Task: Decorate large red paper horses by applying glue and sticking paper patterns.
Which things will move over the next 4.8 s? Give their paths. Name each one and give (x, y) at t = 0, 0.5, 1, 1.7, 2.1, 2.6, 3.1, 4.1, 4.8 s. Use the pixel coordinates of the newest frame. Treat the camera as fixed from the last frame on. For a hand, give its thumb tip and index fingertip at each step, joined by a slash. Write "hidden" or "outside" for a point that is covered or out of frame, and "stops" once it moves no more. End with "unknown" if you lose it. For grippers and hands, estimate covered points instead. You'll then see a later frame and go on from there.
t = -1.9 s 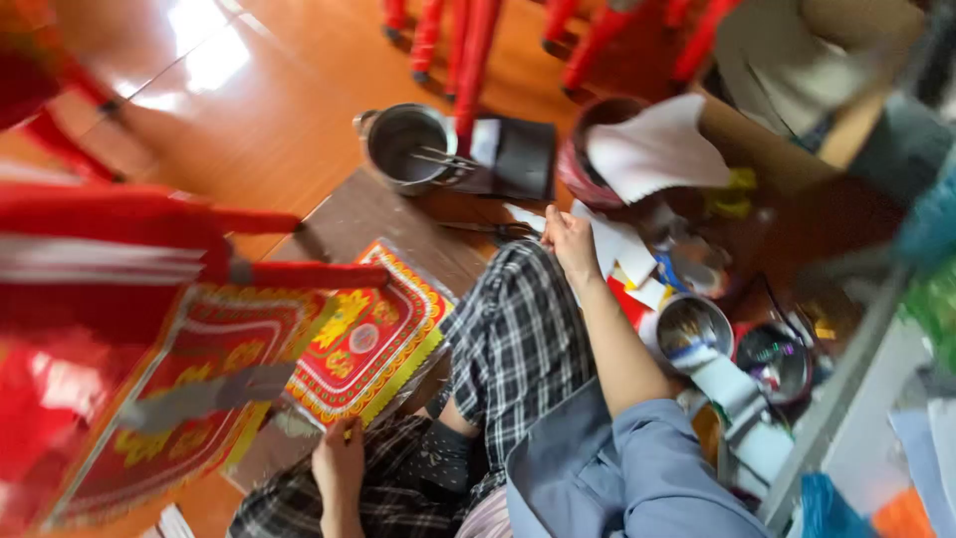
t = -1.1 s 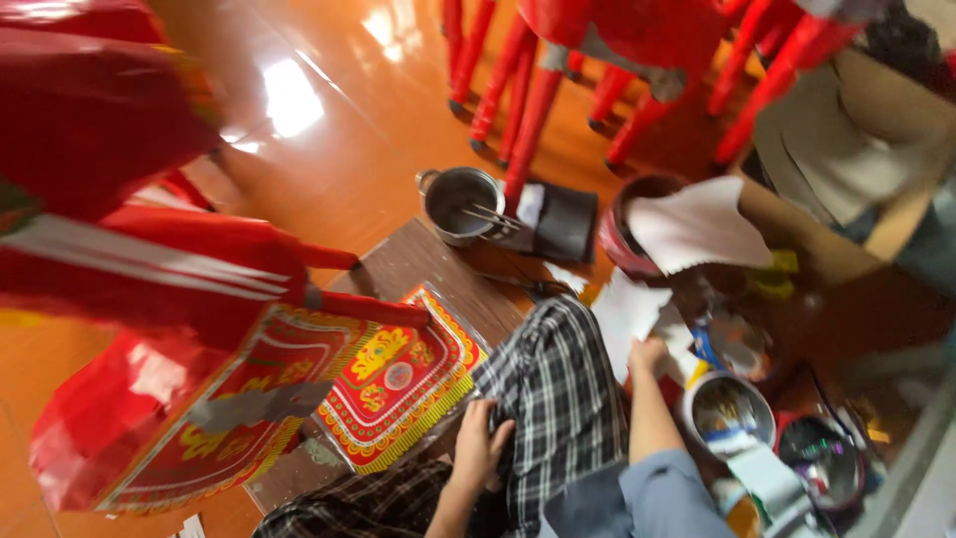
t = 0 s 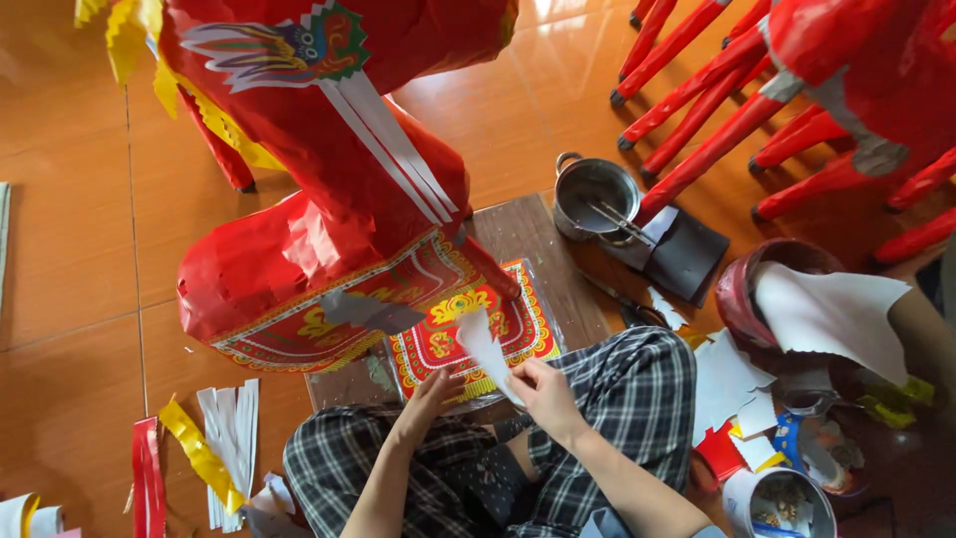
small pink patterned paper cutout with white back: (487, 351) (474, 354) (461, 339) (437, 347) (429, 356) (417, 360) (423, 359) (427, 355) (449, 355)
thin glue brush: (617, 223) (617, 223) (575, 226) (576, 262) (473, 367) (443, 351) (454, 352) (489, 373) (481, 324)
right hand: (506, 379)/(509, 387) (597, 247)/(579, 242) (579, 262)/(586, 251) (580, 265)/(569, 259) (514, 395)/(502, 383) (468, 376)/(452, 353) (487, 384)/(471, 367) (525, 394)/(514, 383) (506, 336)/(502, 331)

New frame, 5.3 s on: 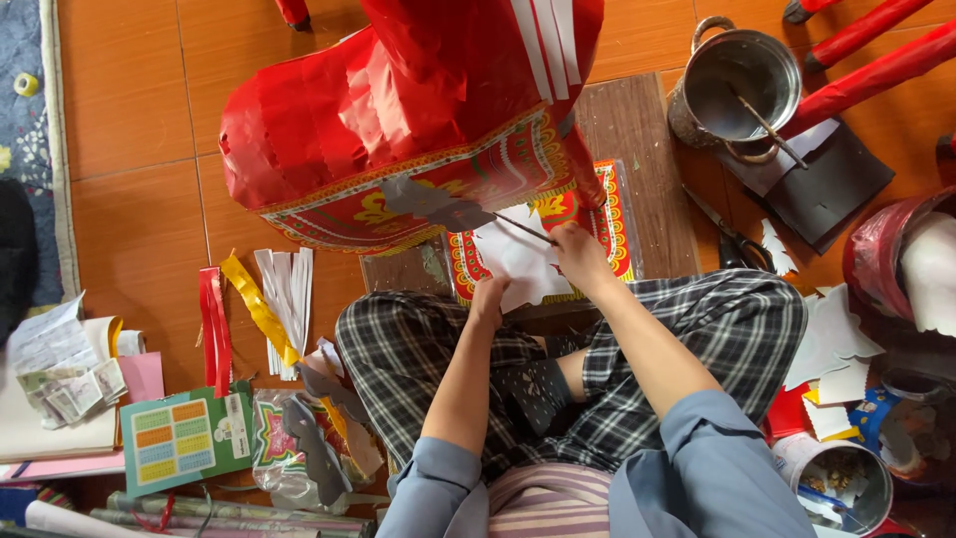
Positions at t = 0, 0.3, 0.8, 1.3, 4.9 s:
small pink patterned paper cutout with white back: (518, 256) (516, 254) (516, 254) (518, 255) (497, 248)
thin glue brush: (527, 230) (512, 234) (526, 257) (555, 220) hidden
right hand: (556, 245)/(550, 239) (550, 246)/(541, 241) (565, 257)/(555, 257) (586, 236)/(580, 230) unknown

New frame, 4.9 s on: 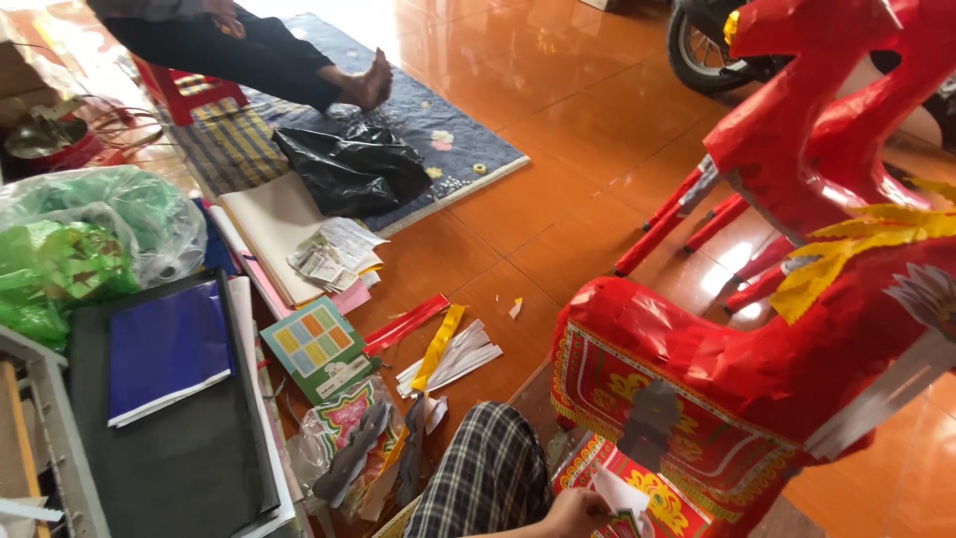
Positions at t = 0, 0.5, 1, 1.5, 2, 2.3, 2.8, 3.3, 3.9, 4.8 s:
small pink patterned paper cutout with white back: (621, 501) (650, 497) (660, 505) (628, 382) (674, 326) (671, 332) (671, 335) (660, 360) (666, 345) (667, 338)
left hand: (611, 520)/(612, 515) (626, 507)/(624, 507) (606, 475)/(604, 470) (600, 347)/(611, 330) (644, 302)/(660, 268) (642, 307)/(665, 287) (659, 349)/(657, 312) (658, 350)/(652, 310) (654, 348)/(651, 305) (607, 370)/(654, 310)

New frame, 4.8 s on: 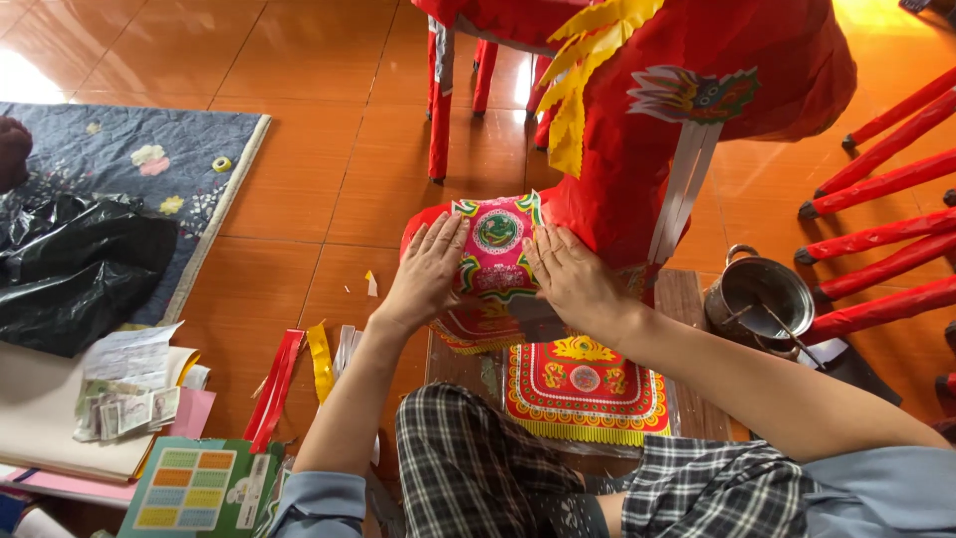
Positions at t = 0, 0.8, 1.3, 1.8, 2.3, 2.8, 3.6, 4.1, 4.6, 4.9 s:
left hand: (469, 306)/(467, 224) (525, 201)/(540, 188) (474, 192)/(475, 213) (469, 265)/(437, 214) (497, 389)/(504, 384) (538, 390)/(543, 392) (551, 399)/(554, 392) (585, 416)/(586, 373) (580, 423)/(568, 407) (568, 434)/(554, 427)
right hand: (538, 300)/(526, 244) (531, 338)/(503, 325) (584, 376)/(567, 353) (654, 429)/(648, 418) (658, 414)/(658, 414) (658, 417)/(664, 422) (617, 337)/(633, 315) unknown

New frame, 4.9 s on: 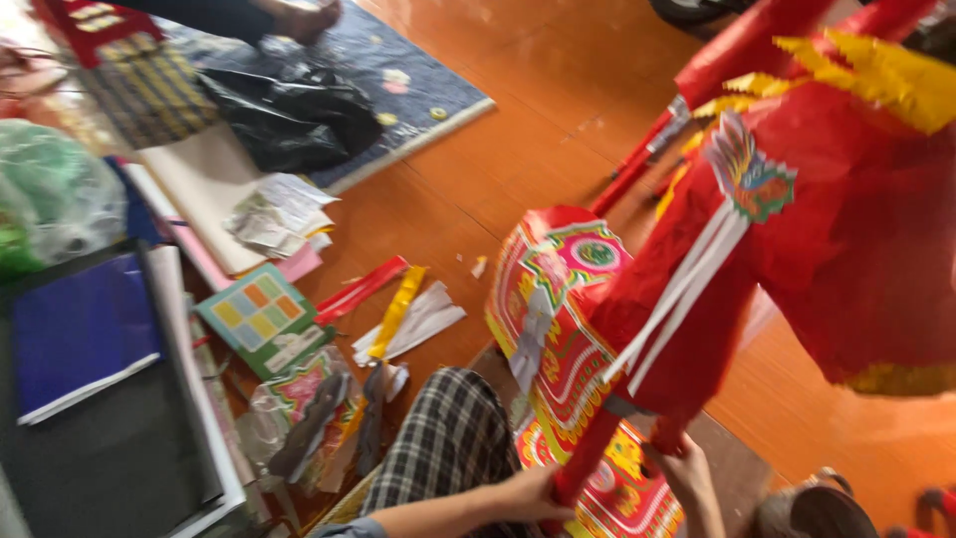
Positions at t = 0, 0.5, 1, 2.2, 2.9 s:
left hand: (572, 516)/(564, 500) (573, 408)/(573, 369) (580, 393)/(581, 357) (558, 442)/(559, 436) (555, 446)/(554, 440)
right hand: (645, 446)/(654, 440) (648, 448)/(668, 447) (655, 439)/(677, 431) outside outside

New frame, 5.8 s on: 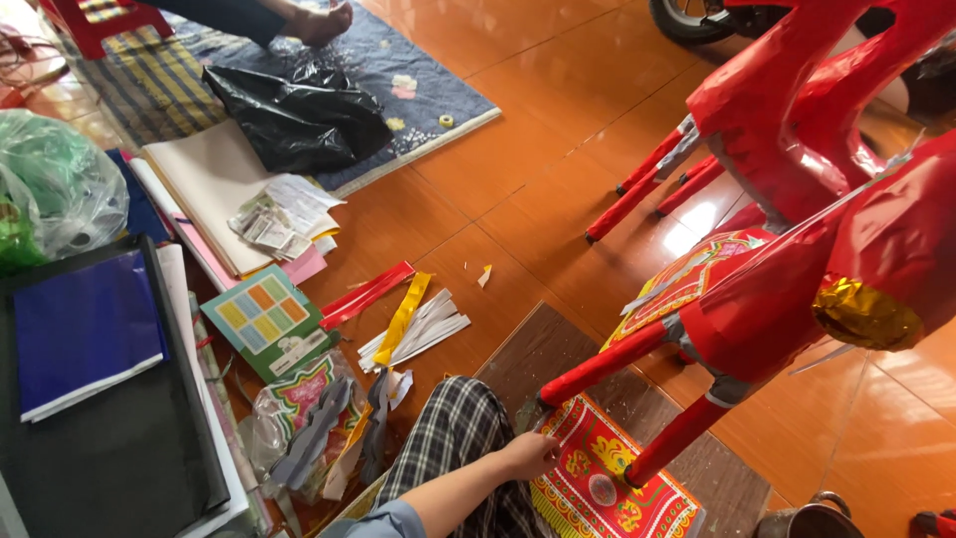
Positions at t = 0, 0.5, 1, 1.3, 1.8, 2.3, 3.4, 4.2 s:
large white scalloped paper sheet: hidden hidden (686, 517) (615, 490) (625, 502) (615, 506) (604, 497) (591, 501)
left hand: (556, 461)/(558, 462) (558, 459)/(560, 462) (576, 449)/(579, 458) (567, 425)/(567, 428) (568, 477)/(566, 426) (555, 462)/(565, 429) (541, 463)/(548, 412) (531, 471)/(550, 418)

